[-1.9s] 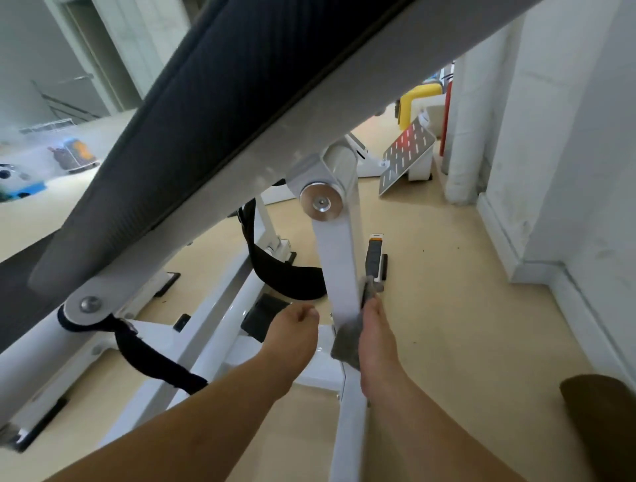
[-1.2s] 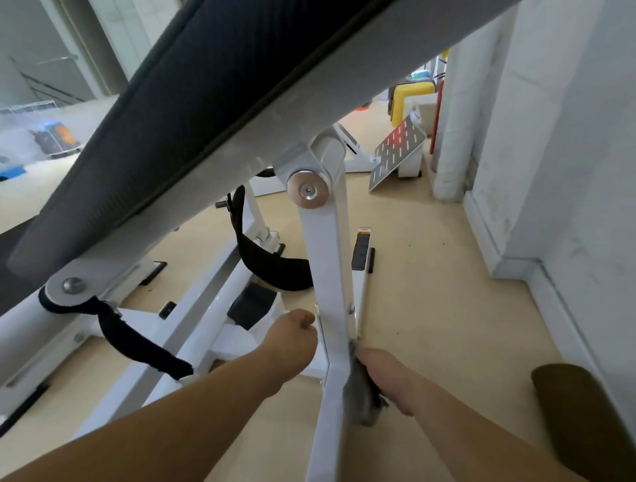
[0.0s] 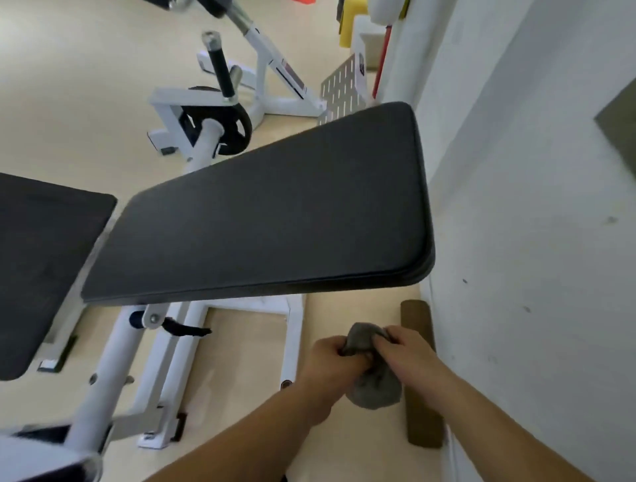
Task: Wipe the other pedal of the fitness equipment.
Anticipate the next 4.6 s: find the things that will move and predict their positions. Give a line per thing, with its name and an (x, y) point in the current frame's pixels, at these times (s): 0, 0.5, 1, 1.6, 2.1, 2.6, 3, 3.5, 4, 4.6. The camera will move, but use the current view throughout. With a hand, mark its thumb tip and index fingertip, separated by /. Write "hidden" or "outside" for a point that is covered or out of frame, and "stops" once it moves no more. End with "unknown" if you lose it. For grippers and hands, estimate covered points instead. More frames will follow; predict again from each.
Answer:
gray cleaning cloth: (372, 370) (135, 406) hidden hidden hidden hidden outside outside outside outside
left hand: (370, 359)/(370, 357) (71, 410)/(51, 425) unknown
right hand: (373, 334)/(367, 342) (208, 332)/(162, 360) unknown

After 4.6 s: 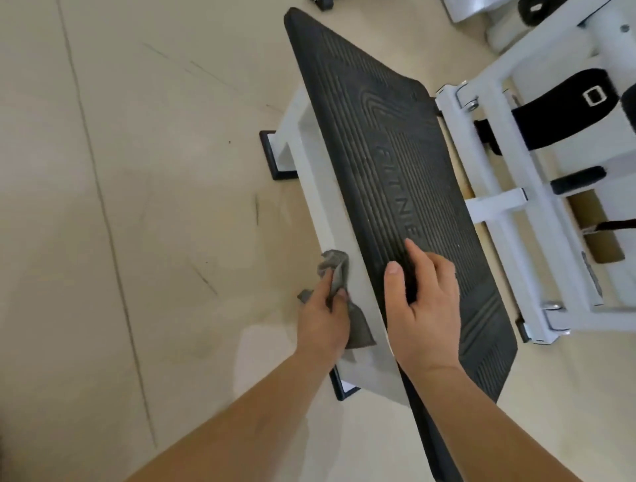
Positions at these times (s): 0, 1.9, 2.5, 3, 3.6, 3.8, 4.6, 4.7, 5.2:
gray cleaning cloth: (341, 296) (357, 355) (352, 376) (342, 307) (347, 287) (330, 291) (343, 268) (342, 261) (344, 265)
left hand: (337, 288)/(329, 264) (349, 313)/(362, 328) (390, 375)/(360, 344) (345, 307)/(344, 312) (343, 297)/(348, 261) (359, 292)/(344, 263) (364, 269)/(326, 260) (358, 261)/(321, 252) (363, 266)/(330, 259)
right hand: (396, 269)/(406, 242) (394, 264)/(399, 246) (394, 263)/(399, 246) (392, 265)/(397, 246) (392, 240)/(403, 221) stops

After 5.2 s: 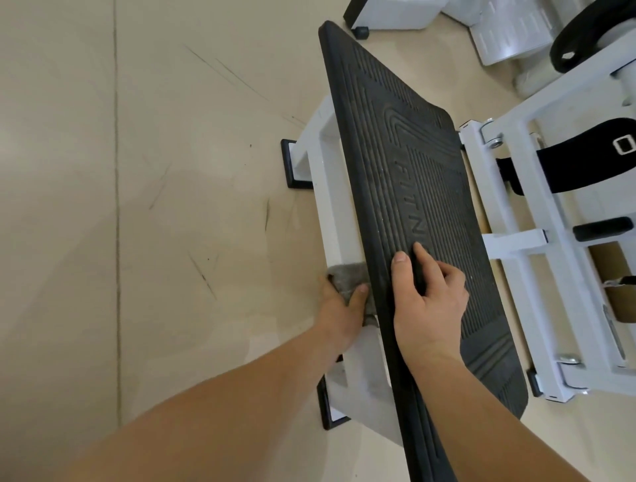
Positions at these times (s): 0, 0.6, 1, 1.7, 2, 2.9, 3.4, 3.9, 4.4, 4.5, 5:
gray cleaning cloth: (349, 281) (339, 265) (357, 349) (348, 311) (345, 270) (296, 161) (322, 177) (320, 180) (328, 219) (333, 223) (267, 141)
left hand: (368, 284)/(335, 273) (356, 276)/(320, 238) (384, 361)/(334, 313) (370, 323)/(319, 269) (364, 273)/(312, 236) (350, 168)/(308, 140) (358, 184)/(300, 151) (345, 178)/(303, 153) (346, 218)/(314, 196) (323, 208)/(325, 220) (271, 146)/(277, 129)
right hand: (404, 257)/(418, 240) (403, 257)/(418, 240) (404, 257)/(418, 240) (399, 237)/(418, 209) (343, 128)/(355, 107) (344, 131)/(353, 111) (345, 134)/(355, 115) (345, 133)/(354, 114) (348, 134)/(356, 117) (347, 135)/(356, 117) (340, 106)/(347, 114)

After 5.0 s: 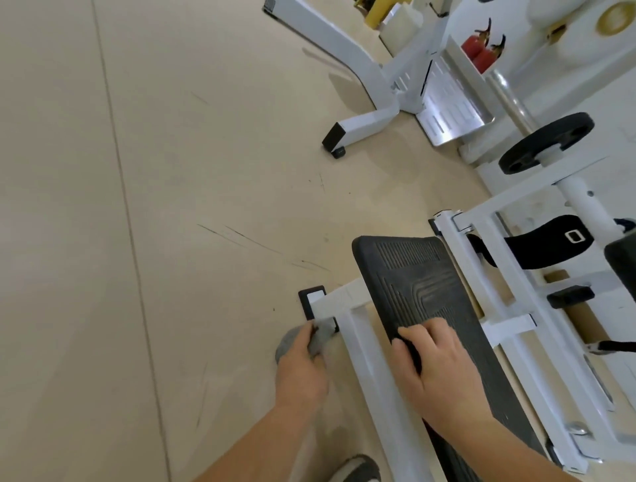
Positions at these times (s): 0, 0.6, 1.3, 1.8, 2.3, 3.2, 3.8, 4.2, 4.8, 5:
gray cleaning cloth: (310, 340) (306, 288) (316, 284) (311, 290) (310, 293) (326, 288) (314, 296) (320, 289) (308, 297) (333, 291)
left hand: (317, 347)/(316, 323) (342, 285)/(340, 275) (329, 286)/(318, 277) (327, 299)/(312, 290) (333, 299)/(313, 288) (341, 271)/(361, 277) (331, 286)/(338, 294) (340, 292)/(330, 276) (325, 288)/(305, 289) (372, 291)/(341, 276)
right hand: (396, 342)/(396, 334) (355, 239)/(347, 236) stops

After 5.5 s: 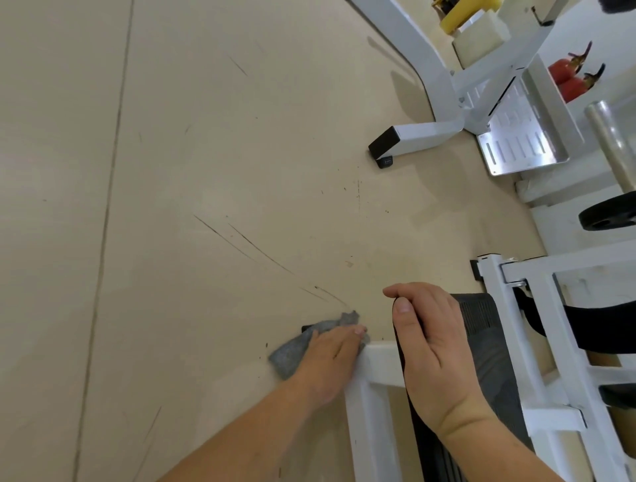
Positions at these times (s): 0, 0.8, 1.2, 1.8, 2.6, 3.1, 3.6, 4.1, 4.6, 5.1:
gray cleaning cloth: (306, 344) (313, 342) (289, 327) (309, 341) (301, 378) (307, 390) (294, 389) (302, 394) (321, 323) (325, 345)
left hand: (353, 328)/(367, 326) (329, 357)/(329, 326) (313, 349)/(326, 329) (322, 336)/(337, 325) (282, 397)/(314, 361) (321, 405)/(321, 389) (294, 411)/(311, 387) (314, 376)/(306, 373) (323, 336)/(333, 326) (326, 300)/(325, 314)
right hand: (406, 302)/(386, 294) (408, 304)/(396, 285) (416, 305)/(397, 292) (416, 304)/(399, 294) (417, 303)/(398, 296) stops

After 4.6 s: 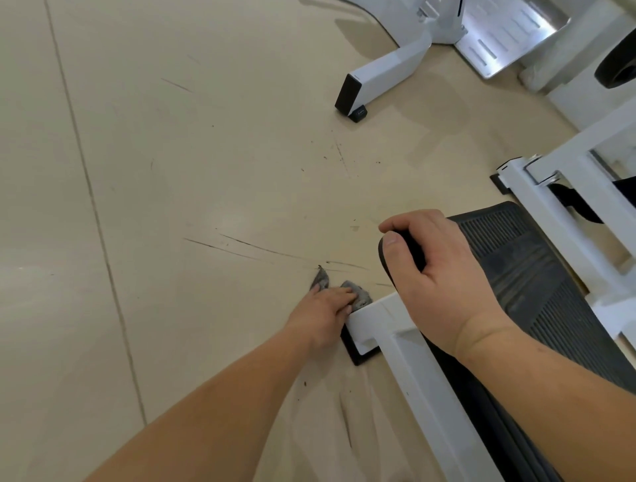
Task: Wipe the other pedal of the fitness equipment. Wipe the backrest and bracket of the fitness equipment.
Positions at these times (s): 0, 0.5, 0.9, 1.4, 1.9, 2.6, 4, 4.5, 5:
gray cleaning cloth: (343, 293) (334, 310) (389, 238) hidden hidden hidden outside outside outside
left hand: (348, 305)/(356, 292) (318, 268)/(324, 281) (362, 171)/(373, 190) unknown
right hand: (394, 238)/(380, 233) (392, 238)/(381, 238) (404, 228)/(380, 217) unknown

